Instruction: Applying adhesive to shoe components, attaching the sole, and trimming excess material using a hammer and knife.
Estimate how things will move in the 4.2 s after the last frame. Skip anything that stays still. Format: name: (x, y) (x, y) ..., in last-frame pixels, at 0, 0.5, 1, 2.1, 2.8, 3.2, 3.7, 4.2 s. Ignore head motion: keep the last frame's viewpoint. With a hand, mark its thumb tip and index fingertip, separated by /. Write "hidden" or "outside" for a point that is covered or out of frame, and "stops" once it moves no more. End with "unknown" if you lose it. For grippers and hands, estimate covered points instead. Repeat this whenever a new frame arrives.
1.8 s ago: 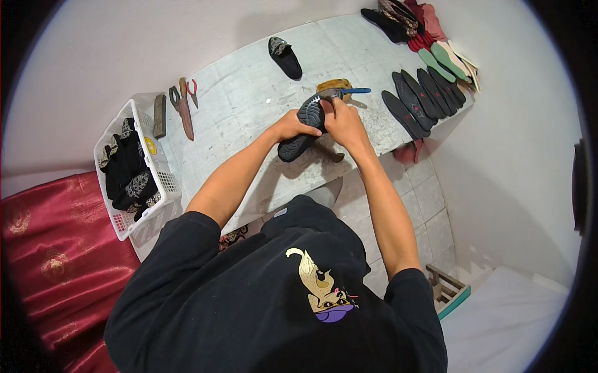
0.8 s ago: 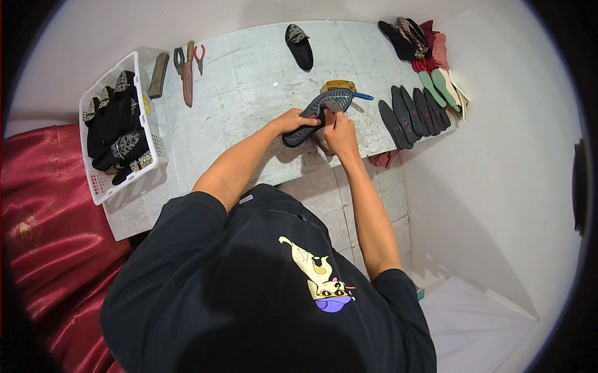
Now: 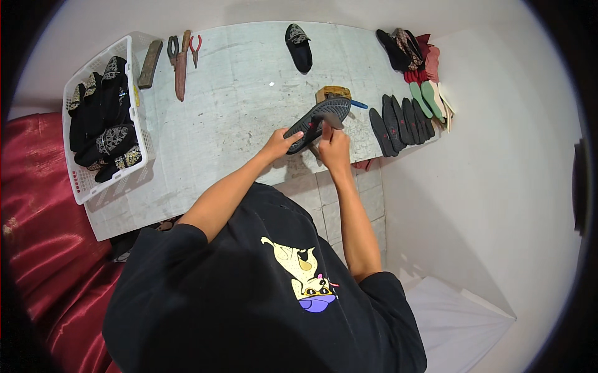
black loafer with gold patterned upper: (317, 120) (314, 122) (301, 124) (287, 124) (294, 124) (295, 125) (297, 124) (290, 125)
hammer with wooden handle: (328, 126) (330, 122) (334, 123) (361, 114) (360, 106) (335, 115) (333, 145) (351, 118)
left hand: (302, 132)/(301, 138) (299, 133)/(297, 137) (288, 136)/(286, 138) (270, 137)/(266, 138) (278, 136)/(272, 137) (281, 136)/(274, 138) (280, 136)/(273, 139) (276, 138)/(271, 139)
right hand: (325, 124)/(324, 121) (326, 122)/(326, 121) (328, 127)/(330, 124) (341, 115)/(338, 114) (343, 103)/(341, 105) (318, 114)/(318, 115) (319, 144)/(320, 138) (334, 115)/(334, 115)

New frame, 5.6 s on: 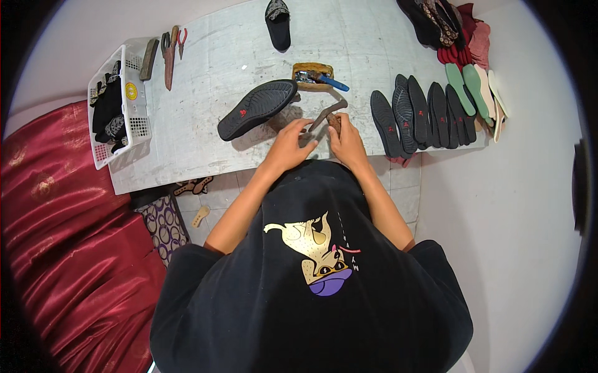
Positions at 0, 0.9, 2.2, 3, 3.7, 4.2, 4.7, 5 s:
black loafer with gold patterned upper: (258, 108) (258, 108) (301, 70) (166, 142) (131, 146) (129, 150) (130, 152) (125, 149)
hammer with wooden handle: (333, 121) (326, 123) (332, 133) stops
left hand: (313, 138)/(311, 122) (284, 143)/(284, 131) (262, 91)/(251, 72) (142, 158)/(149, 153) (114, 165)/(133, 139) (126, 171)/(132, 134) (126, 170)/(127, 133) (125, 167)/(124, 132)
right hand: (329, 128)/(335, 118) (318, 119)/(323, 102) (358, 60)/(354, 45) (192, 109)/(196, 100) (120, 99)/(128, 97) (117, 124)/(124, 111) (117, 130)/(127, 123) (115, 142)/(127, 131)

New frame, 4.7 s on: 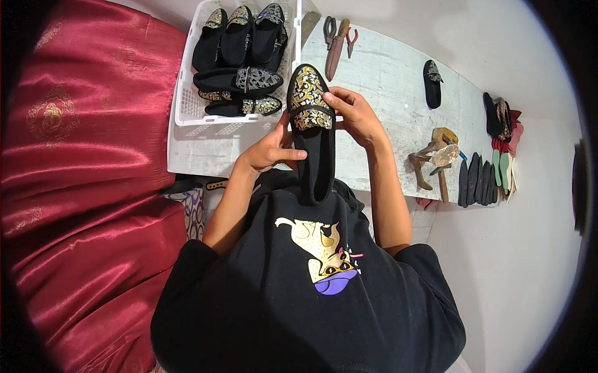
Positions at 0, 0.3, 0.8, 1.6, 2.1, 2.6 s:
black loafer with gold patterned upper: (313, 132) (305, 124) (269, 102) (242, 108) stops
left hand: (304, 156)/(296, 102) (302, 149)/(287, 98) (280, 125)/(246, 89) (195, 105)/(193, 98) (203, 98)/(200, 97) (212, 106)/(207, 98)
right hand: (323, 96)/(316, 93) (324, 111)/(311, 103) (319, 139)/(305, 116) (288, 99)/(280, 101) (273, 89)/(269, 99) (272, 98)/(271, 101)

